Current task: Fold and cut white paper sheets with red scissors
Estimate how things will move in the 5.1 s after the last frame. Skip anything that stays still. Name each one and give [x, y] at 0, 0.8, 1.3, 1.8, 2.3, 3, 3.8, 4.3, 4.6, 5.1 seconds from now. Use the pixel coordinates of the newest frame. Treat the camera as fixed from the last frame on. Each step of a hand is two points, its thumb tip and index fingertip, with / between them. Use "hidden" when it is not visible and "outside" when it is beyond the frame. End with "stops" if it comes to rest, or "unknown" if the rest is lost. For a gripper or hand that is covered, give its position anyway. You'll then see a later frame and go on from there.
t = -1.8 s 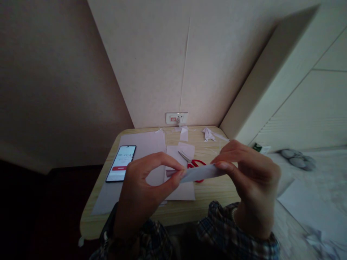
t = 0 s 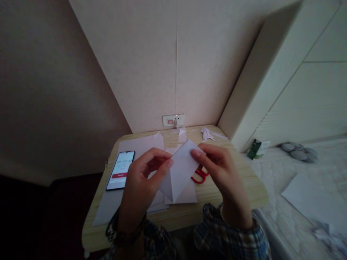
folded white paper: [181, 170] [179, 162] [180, 166] [182, 163] [177, 172] [178, 172] [186, 154] [182, 150] [184, 163] [188, 152]
left hand: [171, 162]/[172, 162] [170, 158]/[172, 160] [177, 160]/[183, 166] [174, 162]/[179, 164] [166, 166]/[169, 173] [174, 164]/[179, 168] [169, 168]/[169, 162] [168, 158]/[168, 166] [170, 156]/[171, 153] [184, 162]/[179, 142]
right hand: [189, 151]/[196, 168] [192, 152]/[195, 164] [186, 157]/[187, 160] [183, 159]/[183, 161] [196, 165]/[198, 168] [190, 161]/[191, 167] [212, 144]/[213, 150] [196, 153]/[198, 156] [185, 161]/[183, 160] [181, 162]/[177, 145]

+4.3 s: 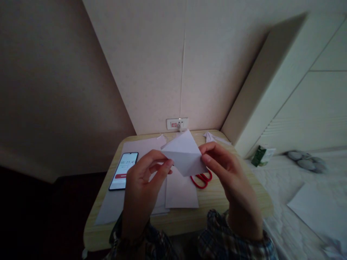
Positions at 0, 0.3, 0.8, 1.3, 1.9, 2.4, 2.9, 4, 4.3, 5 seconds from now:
folded white paper: [185, 153] [187, 165] [191, 155] [177, 214] [182, 224] [172, 180] [184, 163] [183, 164] [185, 168] [186, 162]
left hand: [171, 160]/[172, 168] [174, 158]/[175, 155] [187, 165]/[183, 145] [190, 165]/[185, 143] [164, 155]/[165, 151] [166, 171]/[187, 160] [192, 178]/[191, 152] [175, 159]/[175, 150] [181, 165]/[180, 155] [184, 163]/[179, 158]
right hand: [199, 156]/[201, 159] [188, 164]/[187, 162] [184, 164]/[180, 148] [184, 163]/[181, 140] [175, 205]/[173, 201] [182, 162]/[189, 166] [189, 159]/[192, 133] [199, 155]/[196, 142] [199, 158]/[199, 139] [212, 145]/[197, 145]

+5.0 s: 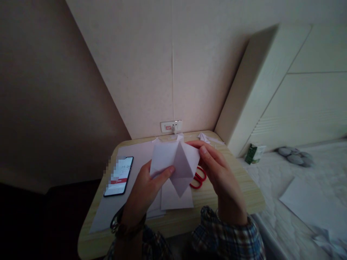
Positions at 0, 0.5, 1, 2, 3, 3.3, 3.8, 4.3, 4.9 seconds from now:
folded white paper: [177, 164] [178, 168] [174, 168] [175, 166] [169, 166] [172, 164] [174, 156] [180, 154] [176, 169]
left hand: [174, 164]/[171, 160] [174, 164]/[173, 158] [170, 160]/[170, 156] [170, 163]/[167, 156] [162, 158]/[151, 143] [161, 158]/[151, 142] [157, 156]/[141, 139] [171, 166]/[171, 152] [168, 163]/[170, 160]
right hand: [199, 146]/[186, 147] [183, 162]/[181, 160] [178, 163]/[181, 165] [196, 155]/[188, 158] [186, 167]/[185, 167] [186, 163]/[183, 164] [188, 158]/[190, 160] [189, 154]/[192, 154] [191, 158]/[196, 138]

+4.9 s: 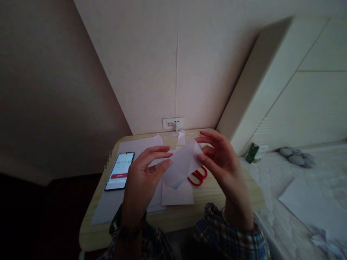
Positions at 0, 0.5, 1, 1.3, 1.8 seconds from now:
folded white paper: [181, 165] [180, 171] [177, 168] [178, 163] [177, 154]
left hand: [171, 159]/[174, 156] [172, 160]/[173, 157] [174, 162]/[177, 160] [170, 155]/[167, 146] [163, 151]/[161, 145]
right hand: [197, 155]/[203, 134] [192, 155]/[191, 143] [187, 155]/[185, 154] [190, 152]/[191, 157] [190, 155]/[188, 155]

